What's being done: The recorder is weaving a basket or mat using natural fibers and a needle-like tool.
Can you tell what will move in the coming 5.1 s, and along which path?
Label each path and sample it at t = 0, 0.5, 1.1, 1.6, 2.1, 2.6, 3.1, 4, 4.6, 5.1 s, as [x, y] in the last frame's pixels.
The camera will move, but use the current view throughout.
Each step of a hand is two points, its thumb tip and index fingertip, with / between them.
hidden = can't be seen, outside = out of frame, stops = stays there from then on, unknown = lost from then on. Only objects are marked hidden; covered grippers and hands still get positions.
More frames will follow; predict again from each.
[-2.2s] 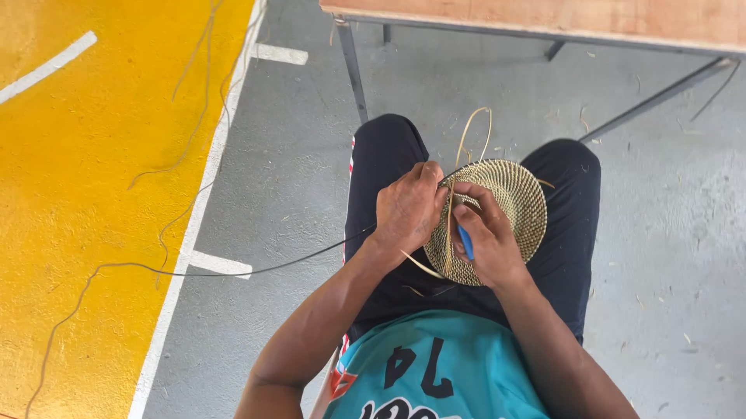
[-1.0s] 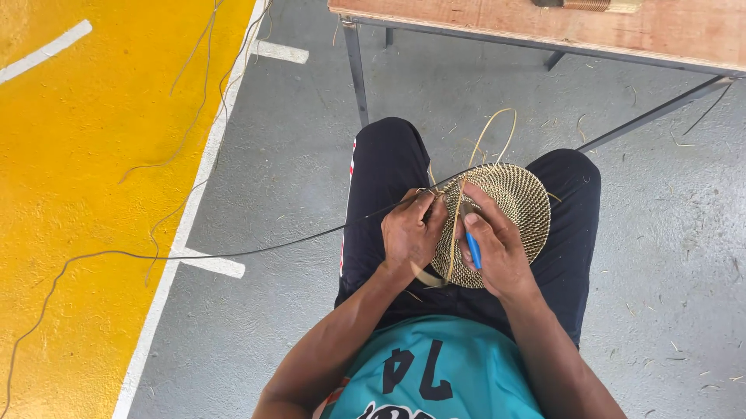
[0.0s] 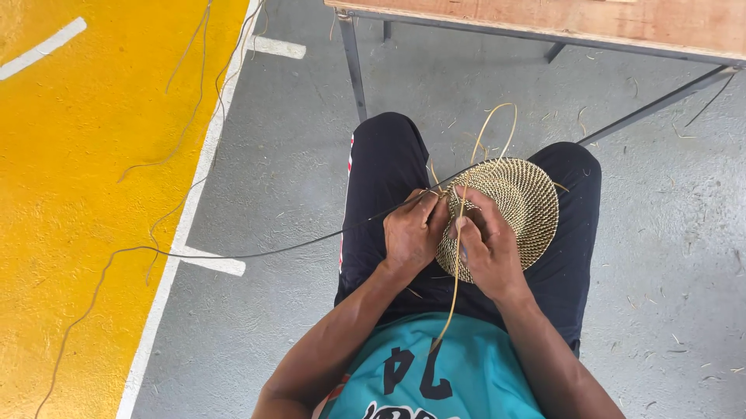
pale fiber strand: [504, 105] [505, 103] [505, 103] [505, 105] [507, 101] [516, 100] [520, 103] [525, 99] [528, 100] [531, 101]
long dark fiber strand: [245, 256] [244, 251] [243, 249] [240, 250] [241, 248] [241, 237] [242, 237] [241, 228] [242, 228] [240, 222]
right hand: [461, 219]/[459, 189] [460, 229]/[455, 196] [463, 226]/[455, 193] [458, 222]/[452, 193] [459, 222]/[448, 197] stops

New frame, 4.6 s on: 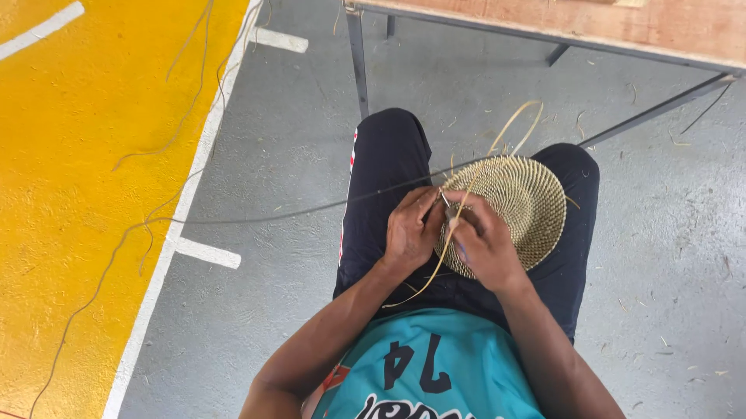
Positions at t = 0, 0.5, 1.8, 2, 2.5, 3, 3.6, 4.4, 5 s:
round woven basket: [504, 216] [499, 215] [461, 249] [460, 253] [466, 259] [467, 266] stops
blue-handled awl: [456, 234] [455, 231] [469, 280] stops
pale fiber strand: [533, 102] [536, 104] [549, 161] [557, 169] [564, 165] [555, 169] [625, 203] [555, 212] [580, 266]
long dark fiber strand: [245, 221] [242, 215] [257, 163] [250, 176] [281, 182] [272, 192] [262, 193] [255, 190] [256, 174]
left hand: [440, 207]/[443, 188] [440, 205]/[444, 186] [428, 211]/[420, 199] [464, 199]/[456, 188] [486, 203]/[484, 197] [483, 205]/[480, 201] [476, 205]/[471, 205] [495, 217]/[482, 177] [476, 197]/[466, 202]
right hand: [457, 226]/[449, 198] [455, 230]/[449, 197] [502, 204]/[507, 194] [508, 210]/[514, 203] [485, 219]/[494, 210] [486, 221]/[493, 210] [677, 188]/outside [531, 165]/[535, 156] [519, 190]/[514, 188]

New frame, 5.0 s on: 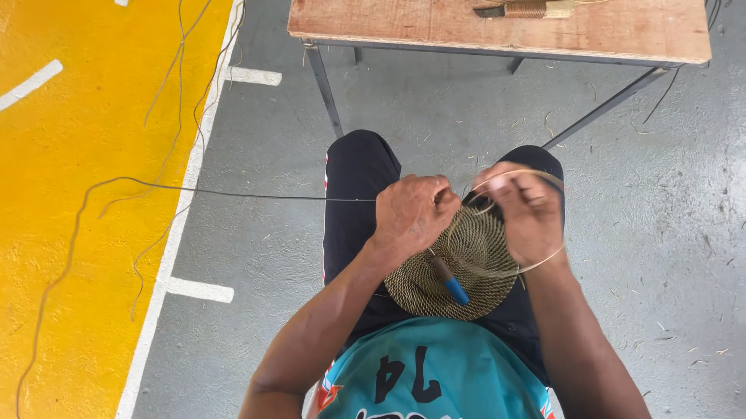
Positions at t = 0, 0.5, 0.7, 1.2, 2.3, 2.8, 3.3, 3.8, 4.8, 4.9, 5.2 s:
pale fiber strand: [548, 251] [504, 209] [519, 210] [503, 197] [451, 245] [459, 204] [542, 174] [584, 203] [605, 198] [605, 202] [596, 197]
long dark fiber strand: [239, 194] [246, 201] [245, 203] [248, 203] [259, 203] [252, 208] [246, 201] [230, 245] [234, 243] [235, 244] [243, 214]
left hand: [449, 197]/[440, 203] [448, 205]/[445, 203] [449, 205]/[447, 205] [453, 207]/[449, 204] [456, 206]/[449, 203] [453, 204]/[447, 206] [459, 215]/[452, 204] [441, 221]/[421, 216] [451, 221]/[417, 215] [451, 218]/[423, 210] [449, 208]/[439, 203]
right hand: [485, 186]/[481, 185] [478, 189]/[476, 184] [480, 186]/[477, 182] [468, 195]/[464, 194] [430, 303]/[435, 283] [451, 268]/[439, 258] [471, 220]/[479, 206] [476, 220]/[485, 217] [482, 219]/[489, 218] [480, 219]/[488, 217] [478, 219]/[485, 212]

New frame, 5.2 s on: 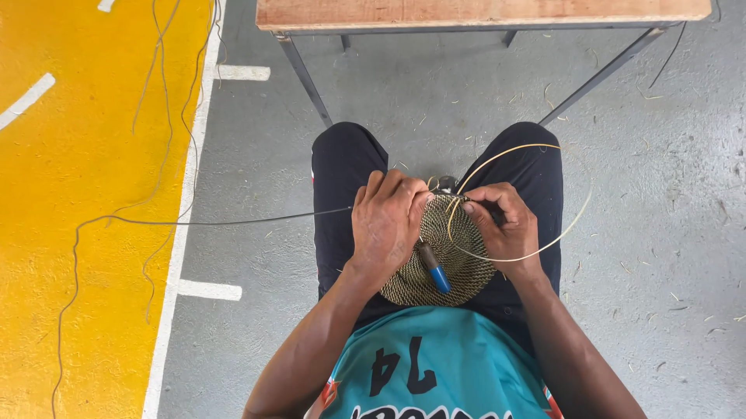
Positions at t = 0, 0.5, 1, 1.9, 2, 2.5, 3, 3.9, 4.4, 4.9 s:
pale fiber strand: [585, 175] [561, 192] [577, 175] [430, 247] [431, 234] [485, 184] [495, 195] [481, 169] [469, 204] [444, 229]
long dark fiber strand: [227, 222] [229, 227] [225, 217] [233, 210] stops
left hand: [433, 198]/[423, 194] [446, 210]/[419, 206] [439, 205]/[429, 197] [438, 195]/[426, 191] [436, 195]/[423, 190] [438, 201]/[427, 192] [438, 204]/[429, 193] [436, 201]/[432, 192] [442, 201]/[431, 197] [444, 203]/[430, 196]
right hand: [466, 207]/[473, 199] [465, 212]/[477, 207] [465, 216]/[472, 203] [403, 357]/[397, 345] [412, 319]/[405, 308] [462, 179]/[460, 175] [463, 182]/[462, 177] [458, 217]/[459, 205] [432, 265]/[438, 230] [432, 277]/[428, 265]

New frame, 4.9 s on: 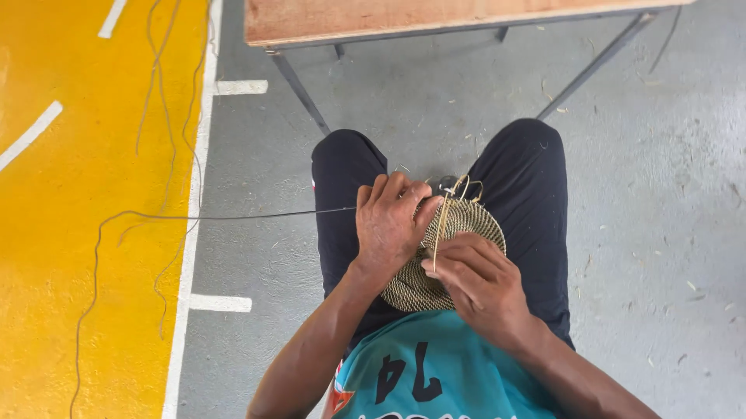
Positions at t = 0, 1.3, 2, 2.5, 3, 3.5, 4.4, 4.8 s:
pale fiber strand: [441, 228] [461, 187] [502, 129] [486, 101] [400, 236] [491, 195] [487, 193] [481, 177]
left hand: [440, 201]/[426, 195] [438, 200]/[422, 197] [437, 201]/[417, 199] [425, 199]/[425, 197] [430, 202]/[422, 195] [433, 201]/[423, 193] stops
right hand: [431, 277]/[426, 265] [453, 221]/[445, 215] [469, 234]/[472, 210] [432, 235]/[428, 222] [408, 224]/[400, 201] [453, 172]/[454, 167] [454, 178]/[450, 172] [448, 181]/[447, 165]

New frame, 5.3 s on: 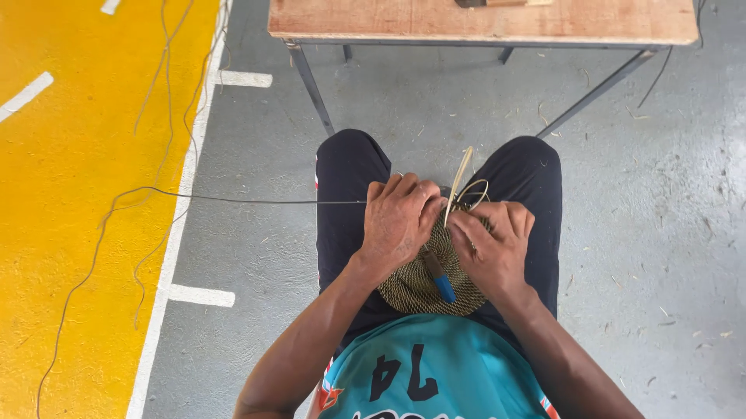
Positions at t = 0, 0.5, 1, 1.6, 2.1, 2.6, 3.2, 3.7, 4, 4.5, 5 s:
pale fiber strand: [460, 172] [492, 182] [497, 152] [528, 89] [453, 227] [482, 188] [484, 191] [456, 167] [456, 173] [466, 197] [442, 248]
right hand: [452, 225]/[452, 218] [436, 266]/[433, 248] [461, 258]/[459, 235] [456, 224]/[449, 218] [451, 187]/[446, 176] [454, 187]/[453, 183] [454, 188]/[452, 186] [468, 191]/[469, 179] [441, 228]/[444, 218] [430, 260]/[429, 242] [443, 297]/[432, 282]

